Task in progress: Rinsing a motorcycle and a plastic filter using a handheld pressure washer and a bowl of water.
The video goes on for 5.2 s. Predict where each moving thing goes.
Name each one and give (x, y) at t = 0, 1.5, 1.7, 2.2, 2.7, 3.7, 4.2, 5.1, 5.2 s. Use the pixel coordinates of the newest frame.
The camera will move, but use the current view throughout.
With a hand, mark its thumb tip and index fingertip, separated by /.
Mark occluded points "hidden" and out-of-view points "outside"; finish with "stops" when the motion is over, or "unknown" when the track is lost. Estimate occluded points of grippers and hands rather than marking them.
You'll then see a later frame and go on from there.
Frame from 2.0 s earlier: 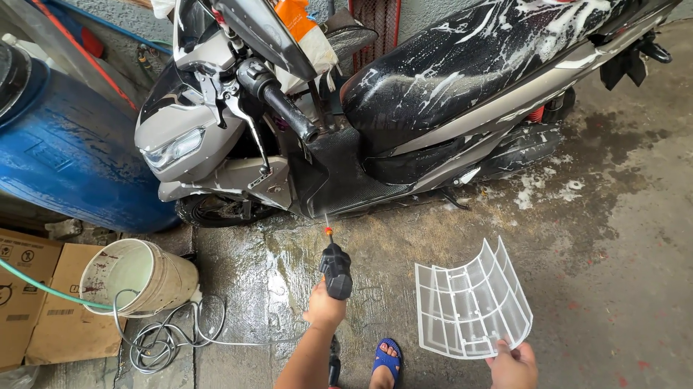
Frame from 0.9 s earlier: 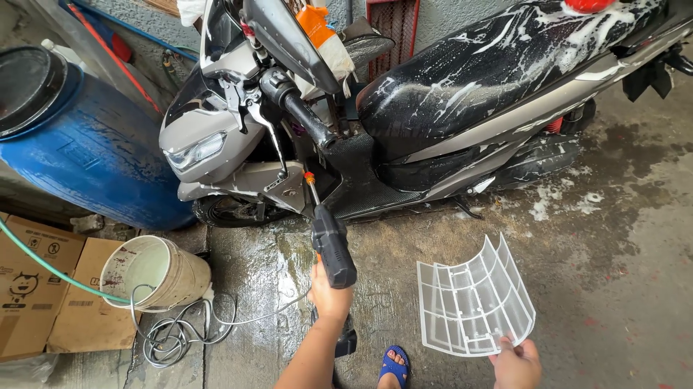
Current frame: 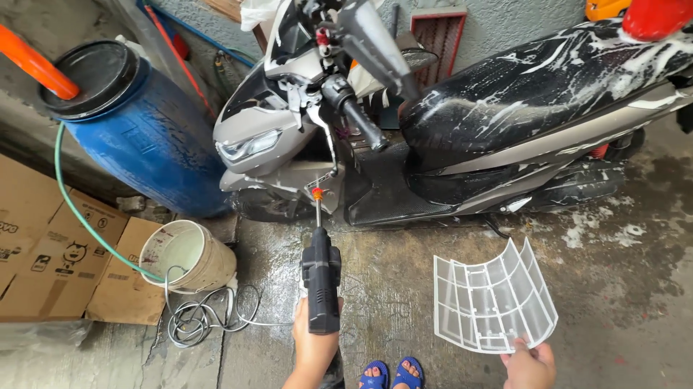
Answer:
black handheld pressure washer: (322, 281) (291, 331) (305, 346) (330, 351) (327, 363) (321, 371) (303, 365) (296, 347) (306, 350)
white plastic mesh filters: (494, 299) (516, 300) (530, 300) (537, 298) (503, 279) (484, 256) (471, 258) (492, 260) (496, 253)
left hand: (339, 302)/(330, 301) (311, 354)/(301, 355) (325, 368)/(318, 369) (353, 374)/(344, 380) (353, 386)/outside outside outside (320, 375)/(303, 375) (329, 377)/(315, 378)
right hand: (519, 341)/(521, 340) (548, 347)/(551, 343) (561, 344)/(564, 341) (573, 339)/(574, 337) (549, 321)/(548, 311) (528, 297)/(528, 285) (510, 303)/(518, 295) (536, 306)/(542, 299) (541, 300)/(545, 294)

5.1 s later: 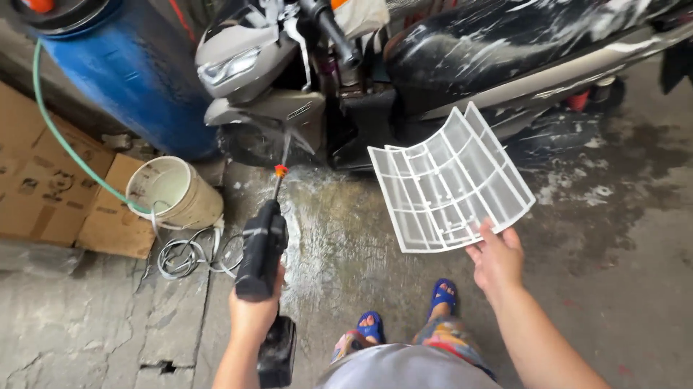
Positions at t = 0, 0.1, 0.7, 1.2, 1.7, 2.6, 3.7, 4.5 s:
black handheld pressure washer: (262, 249) (271, 251) (324, 224) (351, 195) (381, 182) (404, 185) (378, 174) (377, 182)
white plastic mesh filters: (449, 186) (454, 181) (480, 155) (488, 152) (502, 151) (503, 150) (473, 151) (475, 160)
left hand: (282, 271)/(268, 273) (290, 272)/(279, 275) (347, 243)/(335, 248) (375, 211)/(367, 221) (404, 195)/(396, 210) (424, 195)/(416, 212) (390, 184)/(387, 201) (391, 192)/(383, 206)
right hand: (483, 225)/(488, 220) (488, 221)/(492, 216) (515, 188)/(517, 182) (525, 181)/(526, 176) (538, 179)/(538, 175) (542, 175)/(540, 171) (510, 174)/(509, 170) (512, 184)/(510, 179)

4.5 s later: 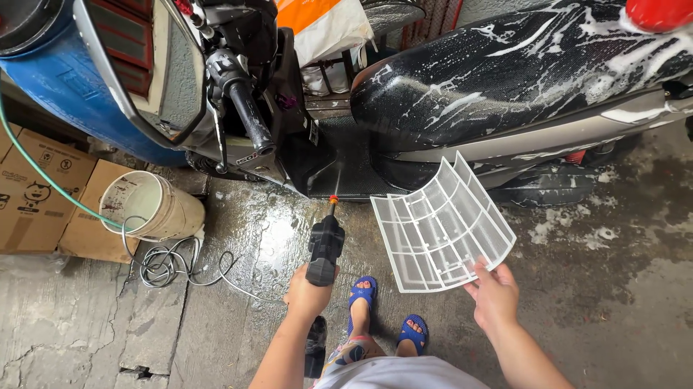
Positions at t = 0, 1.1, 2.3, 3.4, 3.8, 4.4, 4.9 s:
black handheld pressure washer: (325, 249) (337, 259) (328, 255) (286, 225) (276, 226) (276, 238) (272, 235)
white plastic mesh filters: (442, 228) (438, 222) (438, 222) (433, 215) (468, 187) (462, 191) (460, 195)
left hand: (336, 264)/(330, 275) (342, 287)/(335, 282) (330, 277)/(329, 283) (298, 240)/(293, 240) (286, 248)/(281, 248) (286, 253)/(274, 269) (284, 251)/(272, 267)
right hand: (477, 265)/(479, 256) (468, 254)/(469, 247) (470, 260)/(471, 253) (480, 248)/(482, 240) (524, 220)/(526, 215) (516, 222)/(518, 214) (512, 227)/(513, 218)

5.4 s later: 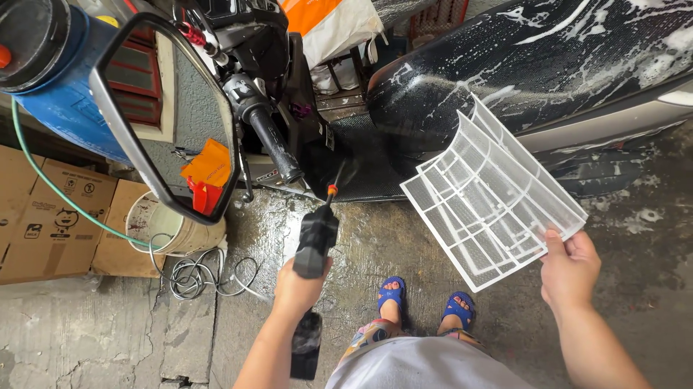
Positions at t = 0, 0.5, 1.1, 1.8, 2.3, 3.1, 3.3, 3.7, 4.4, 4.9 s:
black handheld pressure washer: (315, 240) (337, 202) (344, 199) (354, 225) (367, 227) (345, 238) (334, 245) (322, 243) (336, 210) (338, 197)
white plastic mesh filters: (493, 198) (495, 201) (494, 204) (503, 206) (503, 208) (511, 219) (516, 224) (528, 233) (512, 218) (514, 211)
left hand: (329, 259)/(320, 270) (354, 214)/(345, 233) (362, 212)/(355, 230) (369, 242)/(354, 258) (380, 244)/(367, 252) (359, 255)/(347, 269) (347, 260)/(336, 278) (337, 257)/(326, 274) (350, 225)/(340, 241) (355, 213)/(346, 227)
right hand: (551, 233)/(553, 223) (554, 239)/(555, 230) (554, 240)/(553, 231) (564, 244)/(563, 236) (564, 246)/(563, 238) (571, 254)/(570, 246) (580, 257)/(580, 250) (597, 264)/(596, 255) (578, 253)/(577, 244) (575, 247)/(576, 240)

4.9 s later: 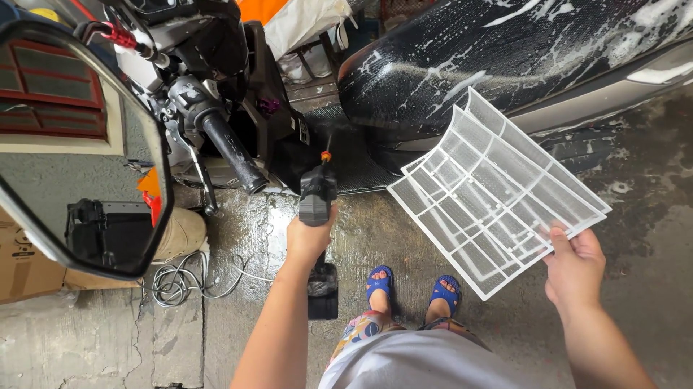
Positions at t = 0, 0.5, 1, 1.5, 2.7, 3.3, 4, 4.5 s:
black handheld pressure washer: (317, 196) (321, 186) (318, 188) (317, 193) (309, 191) (329, 243) (359, 241) (384, 244)
white plastic mesh filters: (495, 197) (497, 195) (493, 197) (493, 197) (490, 194) (499, 194) (517, 196) (538, 197)
left hand: (335, 211)/(327, 227) (337, 197)/(333, 214) (336, 201)/(326, 219) (337, 202)/(330, 225) (327, 200)/(325, 218) (346, 252)/(345, 270) (376, 253)/(367, 270) (397, 261)/(386, 278)
right hand: (555, 230)/(556, 223) (555, 230)/(556, 219) (551, 231)/(552, 224) (550, 233)/(552, 224) (551, 228)/(551, 220) (564, 219)/(563, 211) (588, 217)/(586, 208) (609, 224)/(609, 218)

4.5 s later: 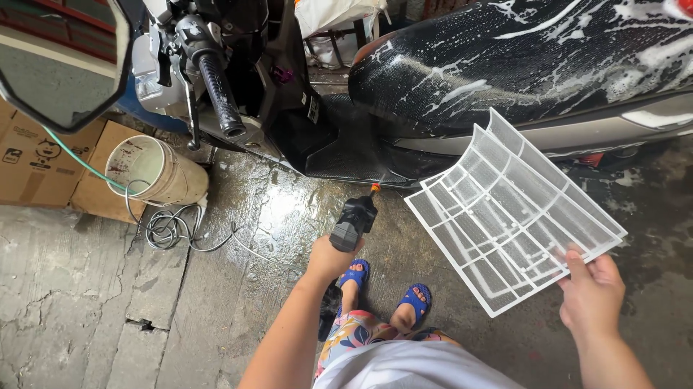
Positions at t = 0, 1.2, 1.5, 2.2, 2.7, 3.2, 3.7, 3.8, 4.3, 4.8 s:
black handheld pressure washer: (353, 223) (341, 206) (334, 204) (308, 202) (314, 221) (321, 218) (316, 211) (317, 211) (317, 203) (312, 205)
white plastic mesh filters: (512, 213) (522, 217) (519, 220) (526, 218) (522, 221) (526, 221) (518, 217) stops
left hand: (361, 242)/(347, 254) (355, 224)/(342, 238) (351, 220)/(338, 236) (326, 220)/(314, 230) (328, 240)/(316, 253) (334, 237)/(320, 246) (327, 229)/(317, 239) (327, 228)/(318, 238) (328, 220)/(322, 231) (326, 221)/(317, 232)
right hand: (572, 252)/(573, 247) (584, 255)/(585, 248) (587, 258)/(588, 248) (593, 260)/(593, 251) (588, 260)/(588, 251) (594, 262)/(592, 254) (585, 254)/(586, 243) (582, 251)/(584, 239) (578, 252)/(577, 243) (581, 253)/(581, 249)

